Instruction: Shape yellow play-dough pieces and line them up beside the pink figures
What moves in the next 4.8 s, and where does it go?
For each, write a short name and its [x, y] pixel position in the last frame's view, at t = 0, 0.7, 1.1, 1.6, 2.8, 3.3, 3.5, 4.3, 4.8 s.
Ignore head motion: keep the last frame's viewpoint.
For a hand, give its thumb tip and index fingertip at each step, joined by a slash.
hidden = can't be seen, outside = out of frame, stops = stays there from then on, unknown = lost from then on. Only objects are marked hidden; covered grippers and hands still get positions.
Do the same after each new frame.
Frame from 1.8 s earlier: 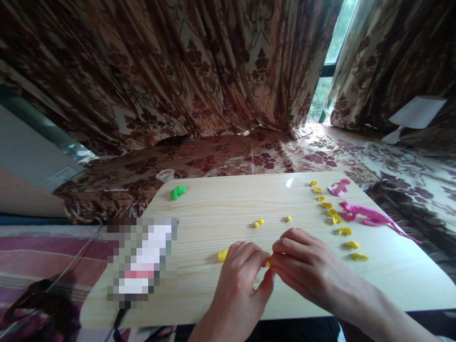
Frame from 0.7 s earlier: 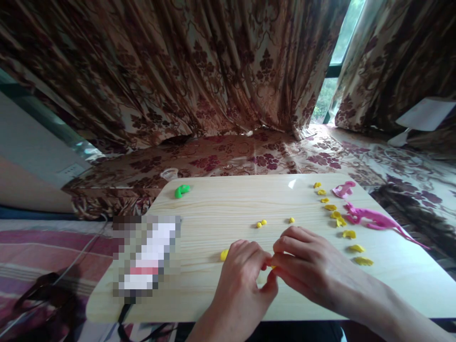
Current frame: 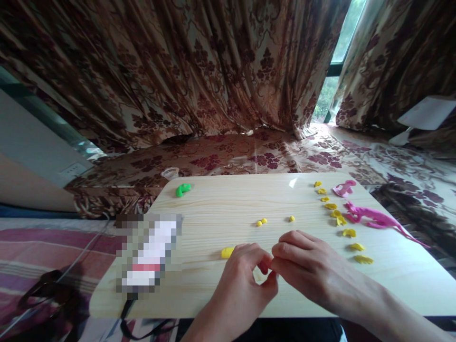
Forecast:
yellow play-dough petal: [273, 258] [273, 252] [272, 251] [275, 250] [280, 247] [278, 243] [275, 242] [277, 250] [278, 251]
left hand: [264, 271]/[268, 276] [281, 259]/[283, 260] [276, 255]/[279, 250] [281, 252]/[276, 245] [283, 248]/[279, 242] [281, 245]/[276, 239] [279, 243]/[273, 237] [284, 251]/[280, 244] [283, 254]/[282, 247]
right hand: [279, 272]/[275, 276] [286, 259]/[275, 254] [289, 260]/[273, 252] [288, 258]/[280, 246] [290, 254]/[287, 248] [287, 251]/[286, 246] [286, 252]/[285, 250] [289, 252]/[282, 249] [289, 254]/[280, 255]

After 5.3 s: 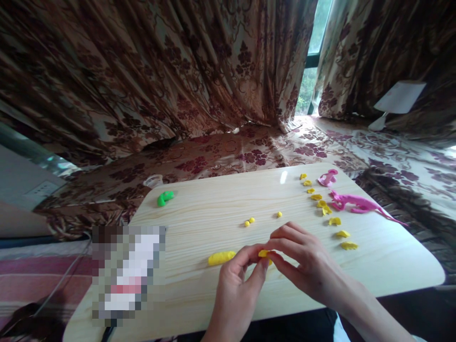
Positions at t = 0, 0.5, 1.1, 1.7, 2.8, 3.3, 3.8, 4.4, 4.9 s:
yellow play-dough petal: [264, 254] [265, 259] [272, 255] [280, 251] [273, 249] [270, 245] [270, 246] [274, 245] [278, 246]
left hand: [268, 257]/[269, 243] [272, 264]/[273, 253] [272, 264]/[274, 256] [282, 255]/[280, 243] [281, 252]/[276, 243] [272, 247]/[269, 239] [277, 247]/[272, 239] [276, 248]/[271, 243] [276, 255]/[276, 245]
right hand: [274, 255]/[262, 253] [274, 260]/[265, 264] [273, 262]/[272, 274] [288, 253]/[286, 254] [287, 255]/[275, 246] [287, 253]/[282, 243] [284, 254]/[279, 250] [285, 253]/[282, 245] [284, 251]/[283, 249]

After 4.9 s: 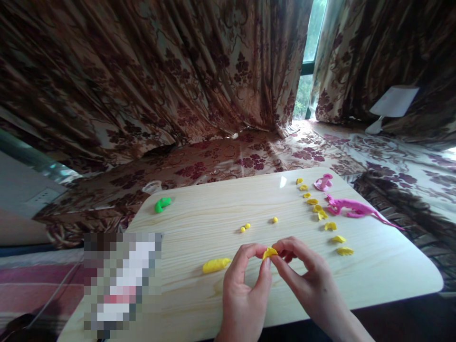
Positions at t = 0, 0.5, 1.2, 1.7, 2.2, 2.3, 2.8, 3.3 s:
yellow play-dough petal: [269, 253] [270, 258] [290, 260] [355, 267] [350, 259] [349, 258] [348, 258] [351, 263]
left hand: [267, 263]/[268, 252] [269, 265]/[272, 257] [293, 262]/[293, 256] [343, 270]/[349, 263] [348, 257]/[352, 262] [348, 256]/[351, 262] [347, 256]/[349, 262] [348, 261]/[351, 260]
right hand: [275, 258]/[274, 256] [279, 261]/[275, 263] [308, 270]/[301, 256] [371, 268]/[366, 269] [368, 262]/[361, 258] [366, 261]/[360, 260] [363, 259]/[359, 262] [382, 270]/[369, 262]

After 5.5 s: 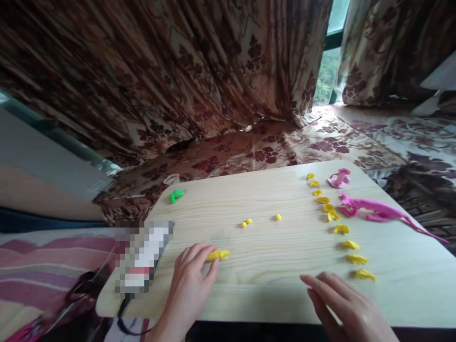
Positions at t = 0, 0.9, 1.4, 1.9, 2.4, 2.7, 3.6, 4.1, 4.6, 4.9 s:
small yellow play-dough piece: [278, 218] hidden hidden [247, 256] [246, 269] [239, 264] [241, 258] stops
left hand: [218, 260]/[222, 251] [237, 272]/[250, 258] [243, 278]/[252, 258] [239, 267]/[250, 256] [233, 276]/[235, 270] [217, 270]/[223, 270] [225, 260]/[229, 259] [230, 259]/[232, 261] [229, 260]/[234, 260] [224, 259]/[226, 258]
right hand: [308, 281]/[295, 267] [252, 259]/[244, 261] [279, 267]/[266, 260] [281, 274]/[268, 261] [234, 274]/[230, 273] [220, 268]/[222, 279] [230, 259]/[234, 271] [234, 253]/[232, 260] [234, 258]/[234, 274] [228, 259]/[229, 265]

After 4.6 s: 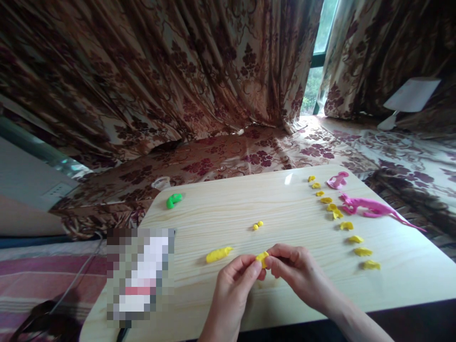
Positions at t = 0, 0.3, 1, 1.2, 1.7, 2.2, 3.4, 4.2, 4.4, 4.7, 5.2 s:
small yellow play-dough piece: [262, 258] [257, 260] [233, 263] [232, 259] [254, 249] [263, 253] [264, 262] [266, 262] [269, 264] [270, 260] [278, 269]
left hand: [262, 261]/[264, 261] [257, 261]/[255, 260] [233, 262]/[233, 259] [232, 257]/[232, 255] [257, 252]/[258, 249] [256, 248]/[261, 249] [269, 266]/[270, 252] [266, 268]/[264, 256] [272, 267]/[266, 250] [277, 263]/[275, 251] [285, 275]/[286, 263]
right hand: [267, 259]/[267, 275] [260, 260]/[259, 267] [262, 226]/[254, 224] [261, 229]/[257, 230] [264, 257]/[254, 254] [275, 264]/[260, 256] [273, 256]/[266, 260] [276, 263]/[268, 263] [280, 264]/[272, 267] [281, 267]/[270, 261] [291, 271]/[285, 278]

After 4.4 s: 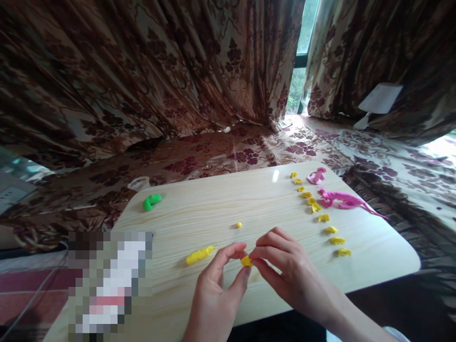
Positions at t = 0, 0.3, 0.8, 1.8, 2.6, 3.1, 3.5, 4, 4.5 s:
small yellow play-dough piece: [247, 261] [248, 258] [255, 266] [263, 327] [256, 289] [247, 254] [249, 245] [257, 243] [263, 249]
left hand: [250, 265]/[246, 248] [255, 260]/[254, 248] [262, 271]/[264, 259] [265, 323]/[274, 315] [264, 292]/[260, 274] [254, 258]/[253, 245] [254, 247]/[251, 237] [261, 247]/[255, 241] [259, 251]/[264, 242]
right hand: [257, 261]/[249, 264] [259, 263]/[247, 259] [267, 267]/[260, 275] outside [269, 299]/[262, 297] [259, 258]/[254, 249] [262, 250]/[254, 243] [267, 249]/[263, 237] [266, 246]/[263, 252]

